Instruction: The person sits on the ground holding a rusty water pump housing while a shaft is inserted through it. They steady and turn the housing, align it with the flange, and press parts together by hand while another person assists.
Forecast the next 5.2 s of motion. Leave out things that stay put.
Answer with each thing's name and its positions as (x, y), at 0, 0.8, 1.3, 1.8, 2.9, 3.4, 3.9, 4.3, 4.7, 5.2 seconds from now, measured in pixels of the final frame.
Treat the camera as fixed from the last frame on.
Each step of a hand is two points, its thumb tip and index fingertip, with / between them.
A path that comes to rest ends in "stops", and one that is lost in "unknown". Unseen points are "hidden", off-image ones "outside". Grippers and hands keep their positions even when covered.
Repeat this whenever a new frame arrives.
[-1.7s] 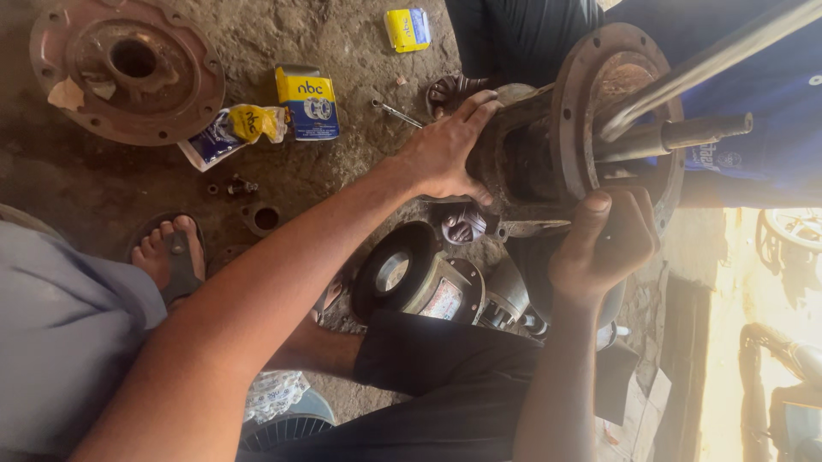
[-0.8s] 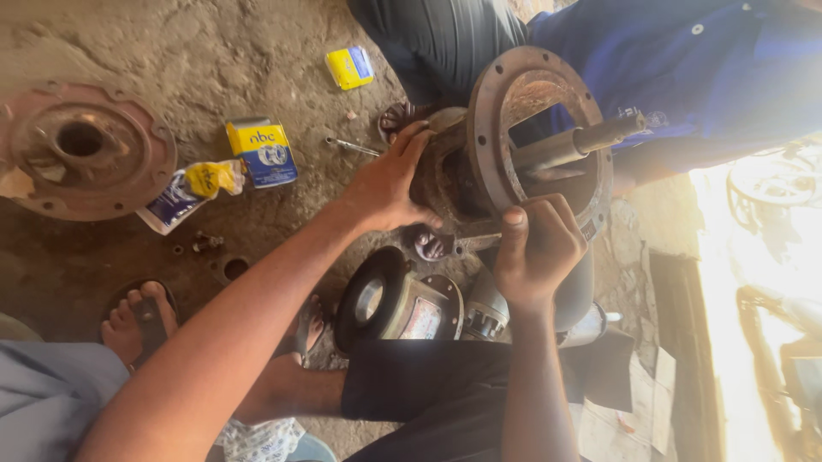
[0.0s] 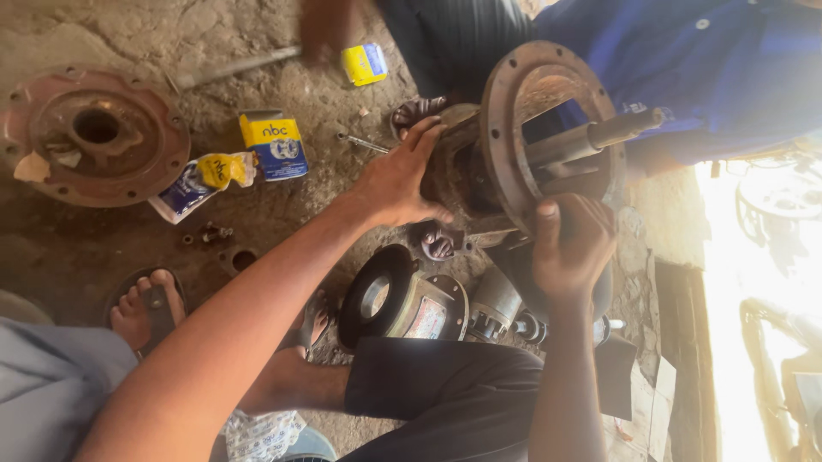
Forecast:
rusty pump housing with shaft: (527, 154) (524, 146) (522, 154) (518, 155) (517, 148) (512, 145) (503, 147) (508, 149) (523, 157) (523, 162)
left hand: (447, 228)/(433, 120) (453, 222)/(439, 119) (452, 224)/(435, 122) (439, 225)/(427, 123) (433, 225)/(419, 122) (430, 223)/(414, 120) (428, 224)/(410, 119) (431, 224)/(418, 119) (443, 225)/(434, 123) (441, 225)/(435, 126)
right hand: (547, 200)/(542, 206) (570, 180)/(553, 203) (562, 188)/(549, 209) (549, 189)/(541, 216) (534, 189)/(535, 205) (529, 184)/(532, 197) (524, 183)/(525, 206) (532, 194)/(528, 214) (551, 197)/(548, 226) (550, 198)/(548, 231)

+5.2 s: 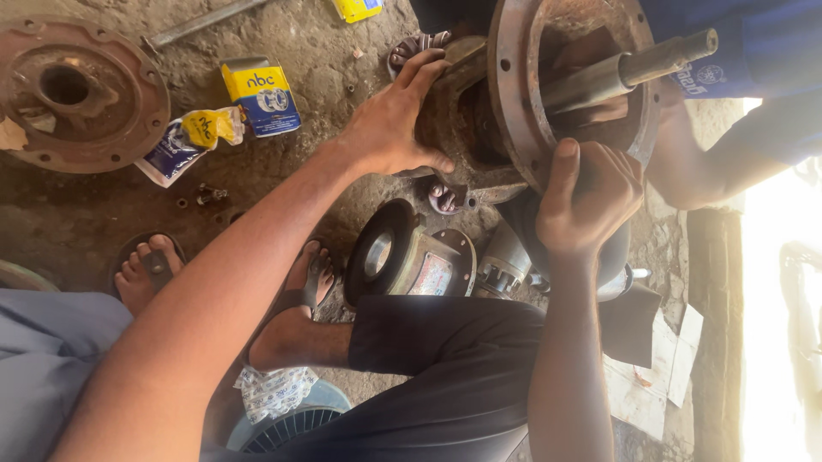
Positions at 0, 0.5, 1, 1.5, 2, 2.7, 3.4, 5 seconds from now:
rusty pump housing with shaft: (539, 98) (540, 87) (536, 83) (528, 79) (529, 82) (535, 81) (528, 78) (536, 110)
left hand: (447, 177)/(436, 60) (450, 171)/(435, 56) (449, 166)/(432, 51) (447, 163)/(427, 49) (453, 162)/(435, 50) (456, 163)/(435, 53) (450, 164)/(427, 50) (451, 161)/(425, 75)
right hand: (570, 139)/(567, 178) (575, 127)/(575, 167) (574, 123)/(570, 159) (573, 121)/(559, 154) (580, 122)/(561, 144) (594, 120)/(572, 154) (581, 118)/(564, 149) (593, 113)/(591, 128)

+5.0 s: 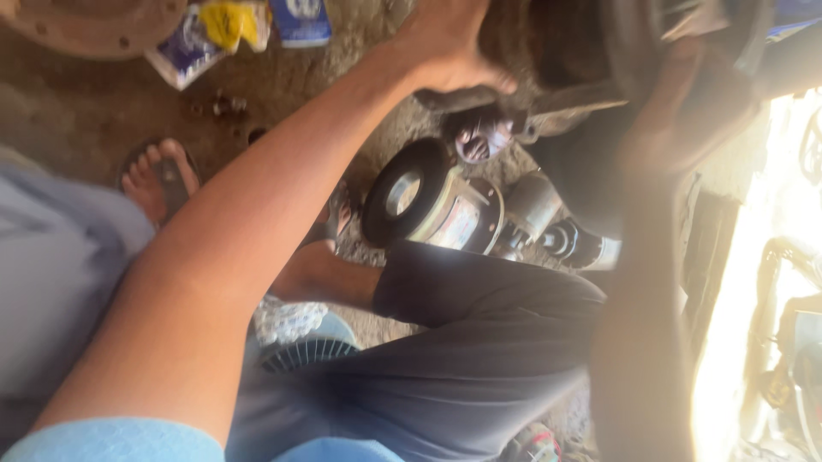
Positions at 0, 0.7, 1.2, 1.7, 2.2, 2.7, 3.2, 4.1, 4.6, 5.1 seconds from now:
rusty pump housing with shaft: (623, 41) (608, 48) outside outside (636, 5) (629, 1) outside outside outside (649, 3)
left hand: (507, 93)/outside (532, 81)/outside (523, 84)/outside (524, 86)/outside (523, 86)/outside (514, 90)/outside (508, 96)/outside (500, 98)/outside (502, 96)/outside (496, 100)/outside
right hand: (697, 50)/(682, 70) (693, 48)/(672, 61) (721, 26)/(676, 72) (667, 39)/(681, 42) (704, 48)/(722, 36) (704, 46)/(669, 88) (689, 41)/(663, 85) (683, 44)/(665, 72) stops

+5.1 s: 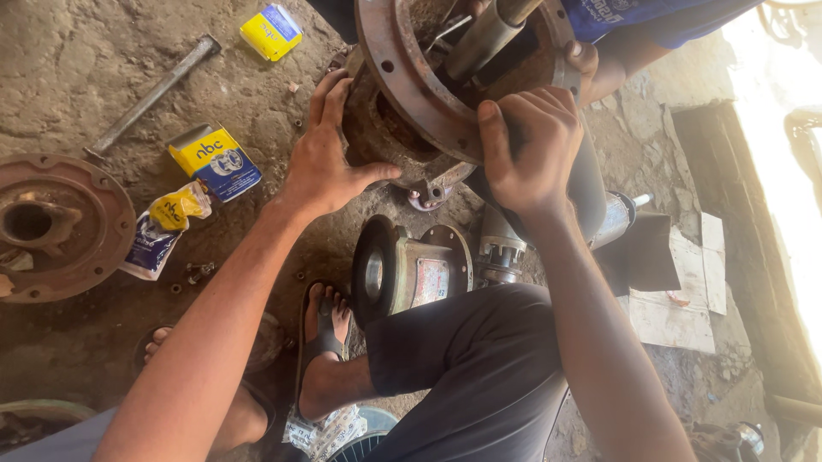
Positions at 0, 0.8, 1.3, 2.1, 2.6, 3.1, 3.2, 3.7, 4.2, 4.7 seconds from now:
rusty pump housing with shaft: (460, 69) (455, 83) (456, 85) (455, 86) (454, 89) (455, 91) (456, 94) (433, 68) (443, 75) (432, 81)
left hand: (397, 180)/(340, 79) (398, 179)/(341, 80) (397, 179)/(341, 80) (399, 180)/(340, 80) (397, 183)/(340, 83) (395, 187)/(339, 85) (394, 185)/(340, 85) (376, 186)/(325, 101) (370, 182)/(360, 147) (346, 181)/(340, 174)
right hand: (486, 104)/(495, 124) (488, 104)/(496, 124) (490, 106)/(497, 127) (487, 106)/(498, 129) (487, 108)/(494, 128) (489, 113)/(497, 130) (485, 112)/(494, 127) (464, 128)/(475, 131) (468, 128)/(478, 141) (459, 138)/(467, 151)

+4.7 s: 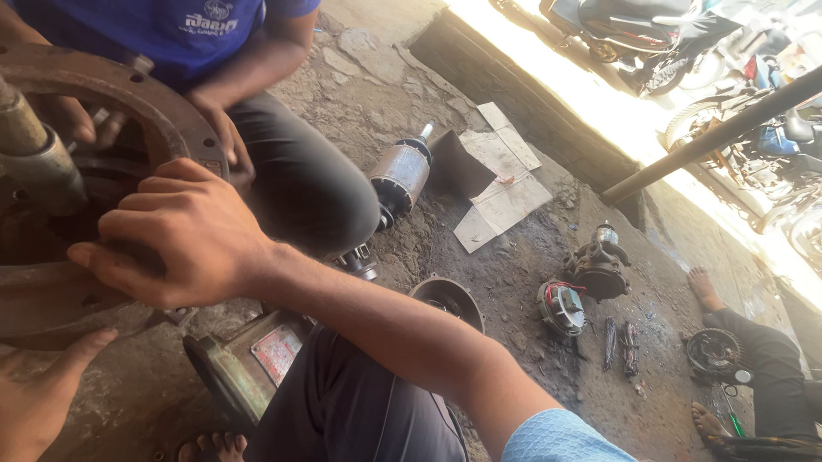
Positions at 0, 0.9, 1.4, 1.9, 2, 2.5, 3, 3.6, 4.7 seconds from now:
rusty pump housing with shaft: (77, 193) (42, 192) (71, 193) (103, 194) (76, 194) (44, 191) (35, 192) stops
left hand: (106, 335)/(95, 333) (105, 338)/(9, 299) unknown

